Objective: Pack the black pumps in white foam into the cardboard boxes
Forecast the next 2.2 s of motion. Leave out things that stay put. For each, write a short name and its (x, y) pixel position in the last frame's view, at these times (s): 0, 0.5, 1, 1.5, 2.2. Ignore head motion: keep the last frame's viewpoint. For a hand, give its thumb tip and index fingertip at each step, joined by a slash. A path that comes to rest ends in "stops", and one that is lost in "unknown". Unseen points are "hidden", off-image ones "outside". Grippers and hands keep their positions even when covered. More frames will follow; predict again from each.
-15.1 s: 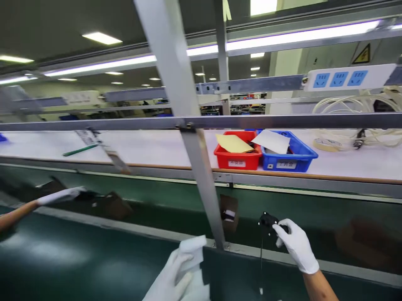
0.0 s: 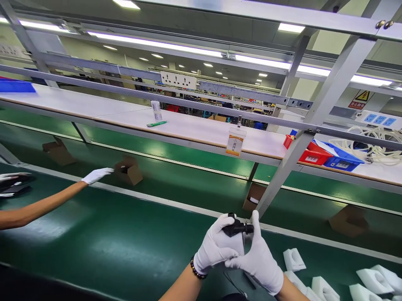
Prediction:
white foam sleeve: (231, 242) (231, 246) (217, 228) (233, 279) (226, 254)
black pump with wires: (236, 227) (235, 233) (215, 209) (237, 258) (226, 232)
left hand: (235, 258)/(232, 222) (234, 259)/(232, 222) (215, 218)/(213, 208) (236, 280)/(237, 233) (224, 242)/(222, 222)
right hand: (227, 263)/(251, 213) (225, 267)/(235, 224) (220, 265)/(217, 248) (236, 235)/(233, 239) unknown

